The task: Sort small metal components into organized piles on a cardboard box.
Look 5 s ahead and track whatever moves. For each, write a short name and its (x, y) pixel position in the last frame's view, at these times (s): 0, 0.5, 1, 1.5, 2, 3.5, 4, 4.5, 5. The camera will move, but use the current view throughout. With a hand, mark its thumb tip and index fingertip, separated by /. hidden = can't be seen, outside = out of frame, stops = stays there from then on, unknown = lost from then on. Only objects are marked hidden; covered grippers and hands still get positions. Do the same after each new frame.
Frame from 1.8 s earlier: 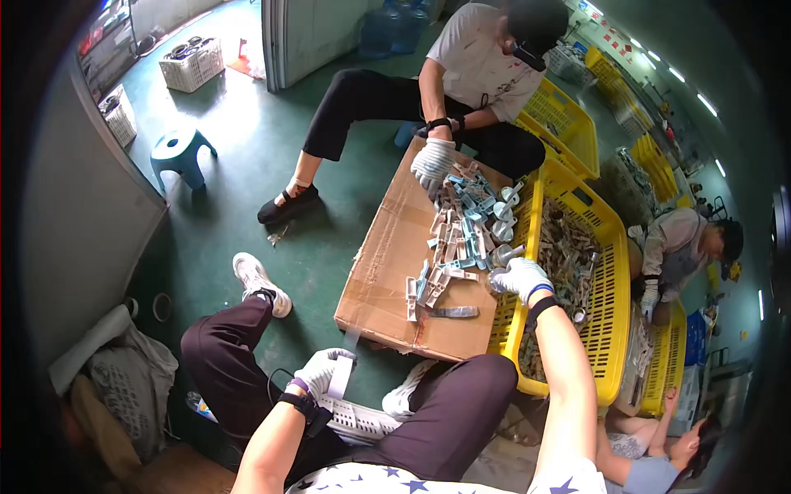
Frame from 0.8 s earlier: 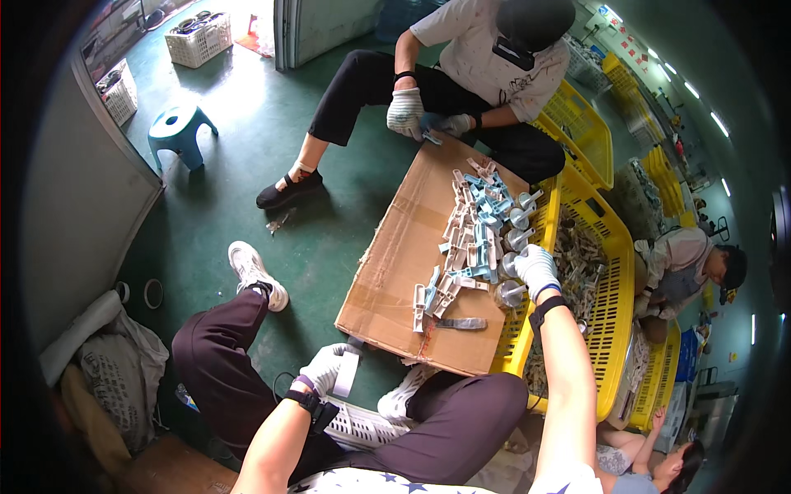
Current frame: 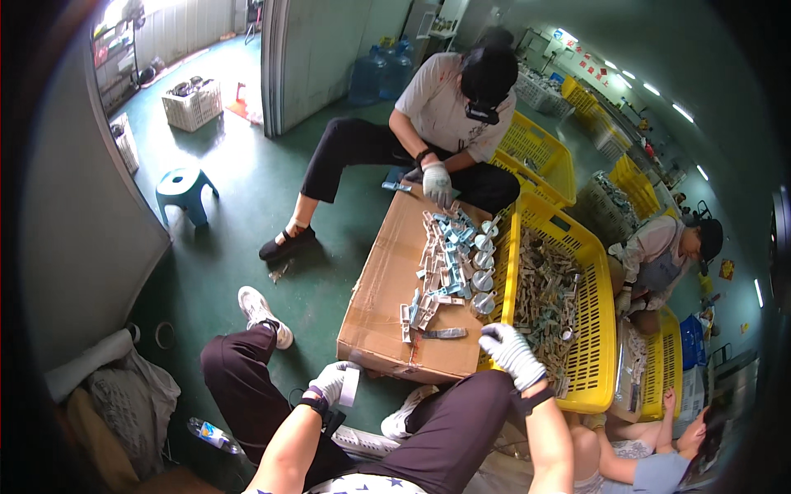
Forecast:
roll of tape: (349, 387) (344, 389) (334, 391) (329, 381) stops
left hand: (358, 375)/(360, 372) (351, 379)/(352, 372) (344, 382)/(345, 376) (342, 395)/(341, 395) (342, 371)/(345, 372) (342, 372)/(344, 367) stops
right hand: (483, 342)/(485, 335) (407, 383)/(410, 372) (369, 411)/(371, 390) (346, 439)/(346, 424) (376, 398)/(371, 391) (350, 410)/(346, 407) (354, 408)/(351, 403) (351, 409)/(348, 403) (348, 409)/(344, 405)

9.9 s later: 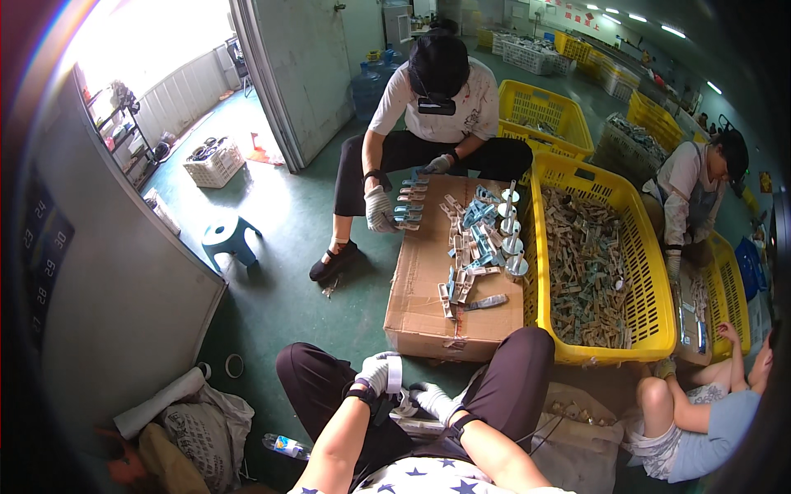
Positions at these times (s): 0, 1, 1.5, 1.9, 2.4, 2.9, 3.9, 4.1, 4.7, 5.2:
right hand: (411, 395)/(408, 392) (412, 396)/(408, 392) (411, 395)/(407, 392) (411, 395)/(408, 392) (411, 396)/(408, 391) (411, 396)/(408, 391) (412, 395)/(407, 394) (413, 395)/(408, 392) (488, 298)/(489, 288) (487, 310)/(491, 305)

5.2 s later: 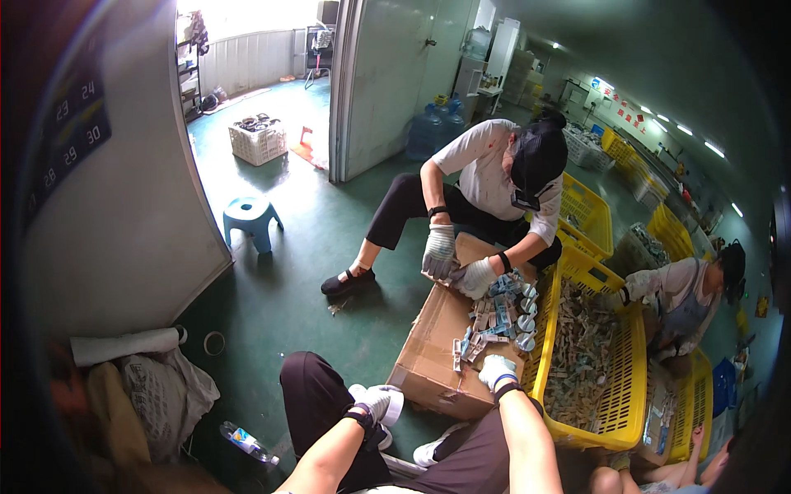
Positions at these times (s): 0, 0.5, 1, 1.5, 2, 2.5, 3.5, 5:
grey utility knife: (482, 363) (458, 352) (471, 339) (438, 390) (430, 411) (421, 415) (422, 378) hidden
left hand: (384, 389)/(397, 390) (395, 392)/(397, 390) (379, 388)/(392, 391) (396, 399)/(398, 396) (395, 400)/(396, 396) (393, 396)/(395, 393) (395, 394)/(397, 393) (387, 414)/(385, 409)
right hand: (487, 372)/(490, 369) (451, 361)/(456, 358) (461, 353)/(465, 350) (442, 402)/(442, 394) (428, 422)/(427, 418) (420, 426)/(417, 424) (428, 387)/(428, 383) (410, 376)/(409, 375)

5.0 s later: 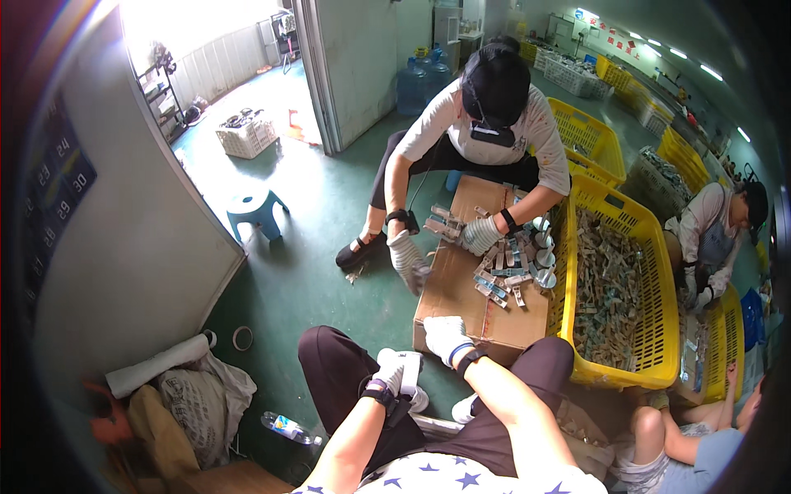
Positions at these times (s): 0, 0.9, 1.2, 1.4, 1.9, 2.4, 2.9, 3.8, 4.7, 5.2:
roll of tape: (408, 373) (445, 306) (457, 288) (447, 317) (461, 282) (459, 285) (443, 304) (465, 273) (492, 252) (494, 251)
left hand: (419, 374)/(416, 369) (434, 287)/(444, 281) (459, 269)/(461, 268) (465, 212)/(464, 213) (478, 198)/(479, 197) (483, 195)/(483, 196) (491, 199)/(494, 196) (480, 185)/(478, 182) (484, 181)/(483, 180) (484, 180)/(483, 181)
right hand: (434, 331)/(434, 330) (444, 308)/(431, 306) (454, 300)/(439, 301) (446, 333)/(434, 329) (448, 294)/(442, 290) (446, 298)/(442, 291) (438, 323)/(439, 316) (456, 283)/(452, 281) (484, 256)/(485, 251) (487, 253)/(486, 249)

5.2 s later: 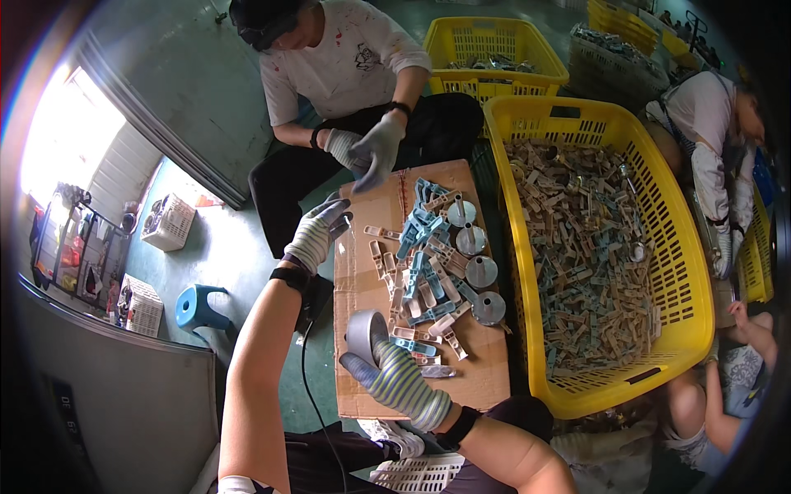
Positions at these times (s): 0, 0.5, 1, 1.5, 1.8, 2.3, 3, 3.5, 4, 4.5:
roll of tape: (367, 337) (361, 350) (331, 400) (337, 390) (329, 424) (358, 439) (364, 435) stops
left hand: (340, 204)/(345, 200) (336, 211)/(340, 209) (310, 243)/(321, 239) (317, 239)/(324, 231) (288, 327)/(297, 306) (347, 427)/(345, 404) (365, 427)/(375, 412) stops
right hand: (349, 358)/(359, 332) (344, 373)/(352, 354) (326, 432)/(322, 413) (329, 417)/(326, 399) (326, 441)/(321, 430) (353, 440)/(348, 438) (353, 433)/(346, 434) (365, 453)/(366, 441) (364, 459)/(364, 443) (425, 442)/(424, 432)

